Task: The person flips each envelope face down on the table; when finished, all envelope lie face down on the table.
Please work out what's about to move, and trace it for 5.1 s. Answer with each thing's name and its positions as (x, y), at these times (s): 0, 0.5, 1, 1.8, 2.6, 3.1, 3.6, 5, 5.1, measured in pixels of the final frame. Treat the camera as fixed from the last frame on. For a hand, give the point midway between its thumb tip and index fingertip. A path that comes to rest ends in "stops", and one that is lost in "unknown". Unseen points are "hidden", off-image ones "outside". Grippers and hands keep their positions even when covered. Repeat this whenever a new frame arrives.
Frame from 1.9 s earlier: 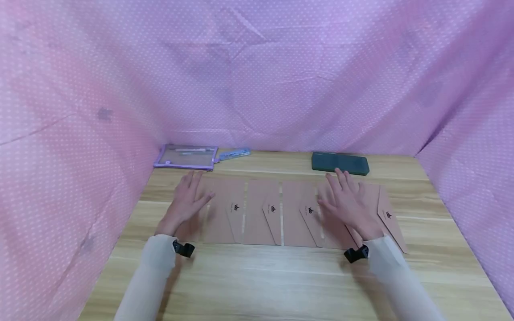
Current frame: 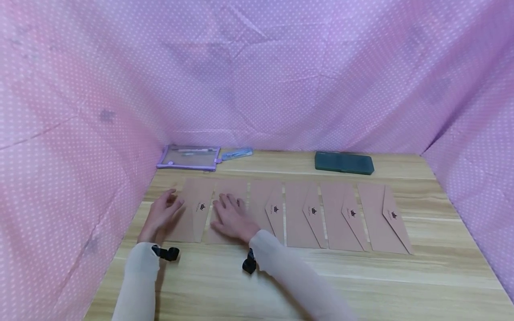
left hand: (173, 195) (172, 197) (172, 197) (160, 198) (160, 193) (162, 193) (166, 194) (181, 202) (179, 202)
right hand: (209, 214) (197, 220) (196, 222) (195, 223) (185, 219) (186, 207) (188, 201) (192, 201) (192, 200)

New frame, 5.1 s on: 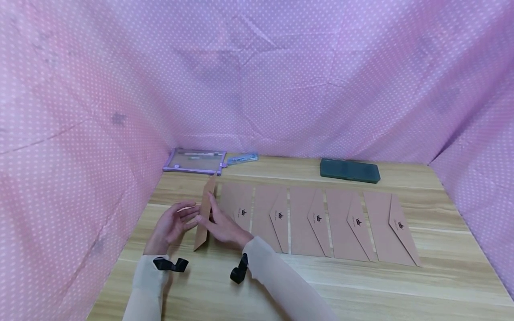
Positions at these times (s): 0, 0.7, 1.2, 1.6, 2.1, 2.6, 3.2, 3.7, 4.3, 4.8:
brown paper envelope: (206, 211) (209, 211) (209, 210) (206, 210) (202, 208) (199, 208) (195, 209) stops
left hand: (185, 204) (181, 203) (180, 203) (181, 201) (179, 201) (180, 205) (178, 205) (176, 208) (173, 203) (171, 204)
right hand: (198, 203) (207, 203) (209, 202) (209, 203) (211, 204) (213, 206) (207, 213) (209, 214) (206, 218) (205, 219)

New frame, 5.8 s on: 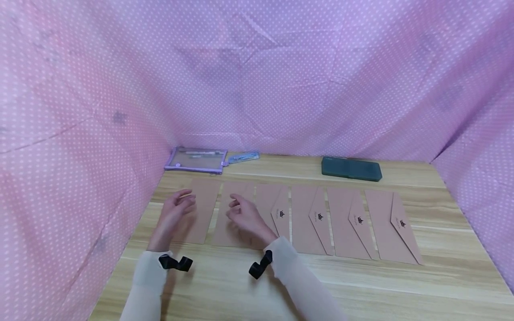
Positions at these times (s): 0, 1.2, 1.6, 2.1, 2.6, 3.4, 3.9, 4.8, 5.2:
left hand: (187, 196) (201, 200) (202, 201) (204, 201) (202, 201) (200, 200) (196, 197) stops
right hand: (225, 205) (244, 213) (243, 217) (243, 221) (243, 221) (243, 221) (240, 220) (230, 210) (229, 206)

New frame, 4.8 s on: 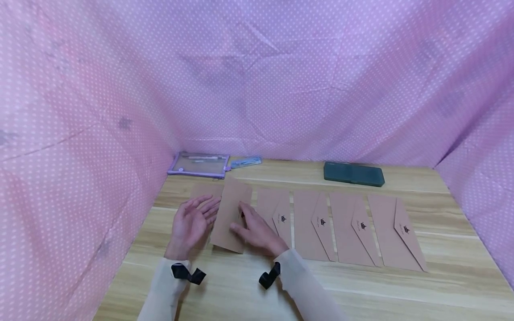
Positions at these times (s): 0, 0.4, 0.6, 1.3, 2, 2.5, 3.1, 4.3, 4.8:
brown paper envelope: (232, 215) (233, 214) (234, 214) (235, 214) (237, 213) (238, 214) (240, 215) (250, 216) (250, 216)
left hand: (199, 198) (201, 198) (202, 198) (208, 198) (215, 202) (219, 207) (221, 207) (220, 209) (223, 214)
right hand: (232, 214) (231, 210) (230, 210) (228, 210) (228, 210) (231, 210) (234, 211) (255, 213) (259, 214)

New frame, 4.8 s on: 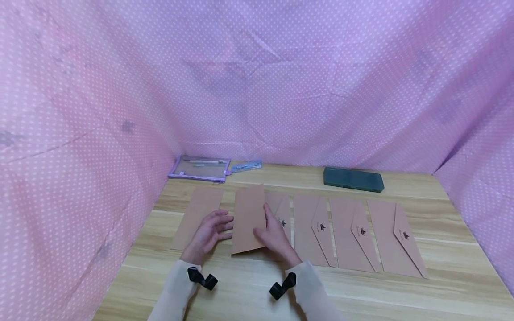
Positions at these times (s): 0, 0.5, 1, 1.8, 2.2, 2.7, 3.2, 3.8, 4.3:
brown paper envelope: (250, 219) (247, 218) (240, 219) (234, 221) stops
left hand: (223, 217) (230, 223) (222, 221) (216, 223) (215, 223) (212, 220) (212, 217) (210, 211) (229, 204)
right hand: (259, 217) (258, 217) (251, 222) (244, 231) (244, 231) (244, 231) (244, 232) (255, 221) (272, 214)

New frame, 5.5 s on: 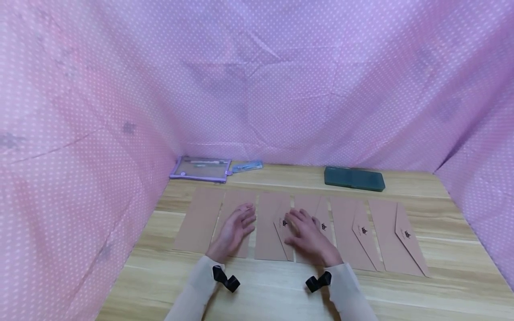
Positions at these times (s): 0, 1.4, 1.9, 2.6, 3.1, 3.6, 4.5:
left hand: (246, 209) (245, 208) (243, 206) (244, 205) (248, 205) (252, 204) (263, 208)
right hand: (284, 229) (283, 232) (279, 232) (275, 218) (274, 211) stops

